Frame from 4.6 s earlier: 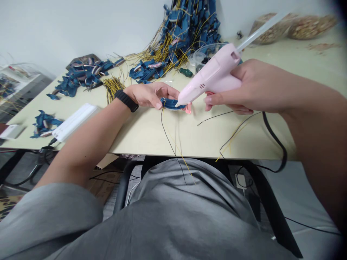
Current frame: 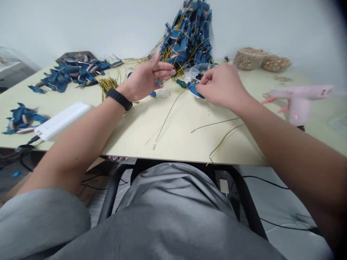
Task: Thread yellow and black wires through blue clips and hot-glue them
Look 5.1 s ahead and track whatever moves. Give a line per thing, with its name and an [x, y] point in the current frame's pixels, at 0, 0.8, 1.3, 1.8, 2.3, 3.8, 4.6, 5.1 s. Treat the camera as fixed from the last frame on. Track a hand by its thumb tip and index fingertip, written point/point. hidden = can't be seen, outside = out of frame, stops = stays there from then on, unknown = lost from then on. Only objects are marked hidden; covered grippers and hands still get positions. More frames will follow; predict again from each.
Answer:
blue clip with wires attached: [196, 90] [196, 105] stops
left hand: [166, 48]/[169, 72] [174, 92]/[177, 92] [173, 88]/[173, 91] unknown
right hand: [181, 97]/[187, 99] [209, 99]/[212, 103] [301, 127]/[308, 138] [301, 124]/[316, 131] [243, 75]/[259, 82] [221, 86]/[241, 96] [218, 78]/[237, 95] [180, 96]/[193, 109]

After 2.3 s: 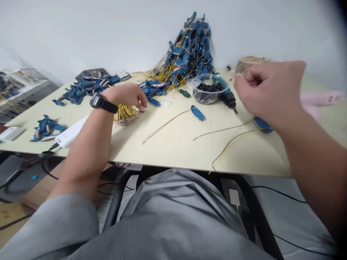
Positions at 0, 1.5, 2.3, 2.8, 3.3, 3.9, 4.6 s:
left hand: [146, 112]/[143, 105] [147, 88]/[139, 90] unknown
right hand: [242, 84]/[257, 92] [221, 95]/[242, 104] [218, 89]/[238, 103] [181, 107]/[194, 118] [181, 116]/[192, 120] [179, 117]/[193, 118] [179, 115]/[195, 116]

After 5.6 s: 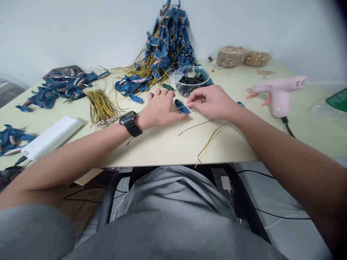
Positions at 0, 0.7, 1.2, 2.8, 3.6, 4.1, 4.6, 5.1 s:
yellow and black wire: hidden [153, 113] [165, 132] hidden [146, 113] stops
left hand: [188, 118]/[175, 103] [155, 117]/[152, 124] [142, 129]/[144, 122] [181, 105]/[179, 114] [180, 108]/[180, 112] stops
right hand: [182, 108]/[189, 107] [190, 97]/[192, 96] [183, 104]/[191, 106] [177, 107]/[187, 106] [180, 112]/[188, 109] [184, 110]/[187, 110] [184, 111]/[184, 113] [188, 109]/[186, 114]

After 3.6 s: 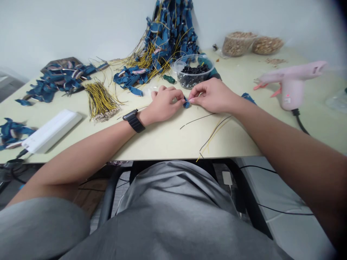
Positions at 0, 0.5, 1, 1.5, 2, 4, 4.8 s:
left hand: [181, 101]/[181, 105] [182, 102]/[182, 106] [181, 103]/[182, 106] [181, 102]/[181, 107] [182, 103]/[182, 107] [184, 100]/[185, 99] [185, 115]/[182, 96]
right hand: [182, 105]/[190, 102] [186, 103]/[189, 103] [186, 103]/[186, 106] [190, 102]/[188, 107] [187, 103]/[185, 107] [187, 103]/[185, 110] [184, 105]/[184, 109]

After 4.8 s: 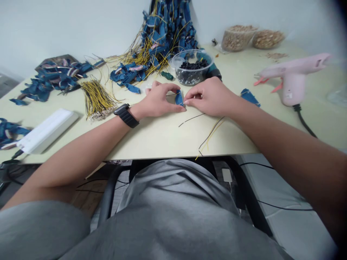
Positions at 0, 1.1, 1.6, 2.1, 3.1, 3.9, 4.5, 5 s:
yellow and black wire: hidden [170, 96] [170, 95] [170, 95] hidden [131, 105] [132, 104] [134, 104]
left hand: [184, 112]/[180, 93] [185, 115]/[184, 95] [182, 113]/[183, 93] [183, 114]/[186, 93] [174, 109]/[181, 109] [175, 110]/[179, 108] [177, 109]/[181, 108] [179, 108]/[179, 108]

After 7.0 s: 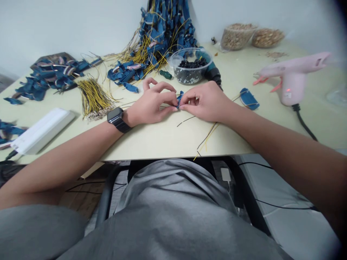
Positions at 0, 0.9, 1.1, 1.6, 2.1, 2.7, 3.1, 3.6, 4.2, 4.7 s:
blue clip with wires attached: [179, 100] [178, 101] [178, 103] [177, 104] [176, 104] [176, 105] [181, 104] [180, 105] [187, 106] [176, 108]
yellow and black wire: [130, 103] [131, 101] [132, 101] [133, 100] [134, 99] [134, 97] [136, 94] [135, 92] [167, 96] [148, 95]
left hand: [180, 110]/[174, 109] [178, 108]/[172, 109] [174, 108]/[172, 109] [171, 105]/[170, 109] [169, 104]/[169, 110] [172, 109]/[172, 102] [174, 109]/[173, 101] [173, 111]/[174, 103] [168, 89]/[169, 87] [154, 72]/[147, 76]
right hand: [178, 107]/[179, 110] [177, 107]/[179, 108] [174, 107]/[177, 105] [179, 106]/[178, 109] [184, 104]/[178, 108] [174, 106]/[176, 107] [186, 94]/[183, 98] [183, 93]/[184, 96] [188, 104]/[184, 103] [181, 108]/[179, 112]

